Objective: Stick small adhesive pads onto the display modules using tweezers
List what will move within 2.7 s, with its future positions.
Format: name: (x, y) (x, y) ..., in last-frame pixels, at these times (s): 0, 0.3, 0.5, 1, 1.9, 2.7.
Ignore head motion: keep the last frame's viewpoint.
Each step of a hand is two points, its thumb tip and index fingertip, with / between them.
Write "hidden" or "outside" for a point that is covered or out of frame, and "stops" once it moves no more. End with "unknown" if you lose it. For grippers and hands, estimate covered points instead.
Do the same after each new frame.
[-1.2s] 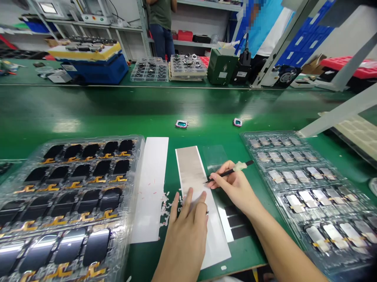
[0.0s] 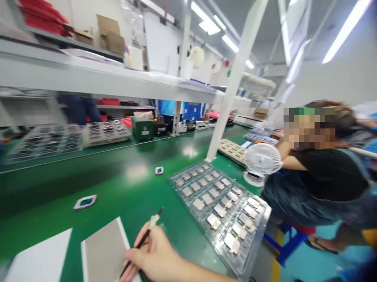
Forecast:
black tweezers with taped handle: (141, 243) (155, 226) (155, 230) (153, 245) (142, 276) (142, 275)
left hand: (161, 247)/(169, 225) (187, 221)/(182, 199) (161, 232)/(157, 203) outside outside outside
right hand: (126, 256)/(139, 238) (131, 253)/(143, 228) unknown

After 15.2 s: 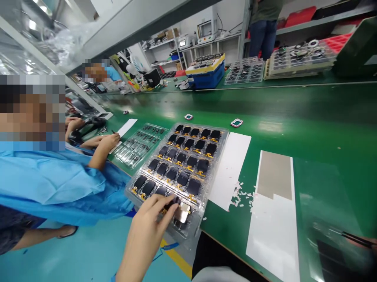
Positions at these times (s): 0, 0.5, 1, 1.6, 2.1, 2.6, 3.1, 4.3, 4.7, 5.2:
black tweezers with taped handle: hidden hidden (316, 256) (277, 246) (292, 240) (297, 237) (322, 230) (312, 240) (313, 242) (368, 207)
display module with orange flex cable: (171, 201) (205, 206) (251, 215) (250, 208) (255, 215) (249, 206) (258, 219) (258, 215) (258, 215) (268, 226)
left hand: (175, 205)/(176, 198) (161, 207)/(179, 180) (262, 213)/(263, 210) (257, 208)/(260, 214) (261, 215)/(265, 214) (253, 204)/(248, 204) (266, 220)/(258, 220) (258, 211)/(259, 215) (257, 209)/(257, 215) (269, 227)/(276, 229)

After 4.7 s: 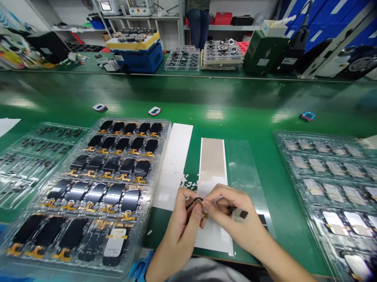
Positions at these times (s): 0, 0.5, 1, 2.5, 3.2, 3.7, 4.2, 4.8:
black tweezers with taped handle: (236, 213) (262, 171) (241, 169) (253, 170) (253, 169) (263, 191) (268, 194) (266, 193)
display module with orange flex cable: (197, 207) (207, 213) (217, 205) (217, 204) (219, 204) (211, 206) stops
small gray adhesive pad: hidden (207, 176) (207, 176) (217, 180) (219, 181) (210, 209) stops
left hand: (196, 201)/(199, 205) (208, 212)/(214, 211) (213, 205)/(224, 203) (214, 206)/(223, 202) (215, 207)/(224, 207) (210, 197)/(211, 203) (210, 198)/(211, 205) (209, 198)/(211, 206)
right hand: (203, 202)/(205, 211) (255, 165)/(238, 177) (223, 167)/(226, 170) (236, 169)/(238, 173) (241, 168)/(244, 170) (241, 199)/(245, 201) (243, 199)/(248, 201) (243, 198)/(247, 199)

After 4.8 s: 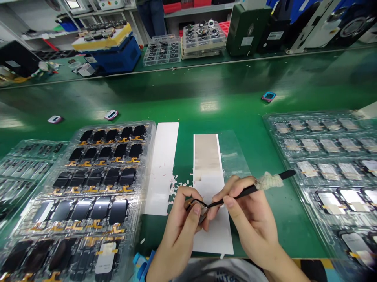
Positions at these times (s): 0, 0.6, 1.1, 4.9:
black tweezers with taped handle: (251, 189) (263, 192) (270, 218) hidden
display module with orange flex cable: (197, 210) (186, 206) (193, 207) outside
display module with orange flex cable: (61, 255) (61, 255) (61, 255) (113, 268)
small gray adhesive pad: (199, 212) (185, 205) (195, 208) hidden
left hand: (196, 200)/(200, 207) (191, 196)/(186, 198) (193, 200)/(189, 198) (131, 251)/(141, 223)
right hand: (228, 196)/(231, 198) (237, 196)/(242, 198) (232, 204)/(243, 213) unknown

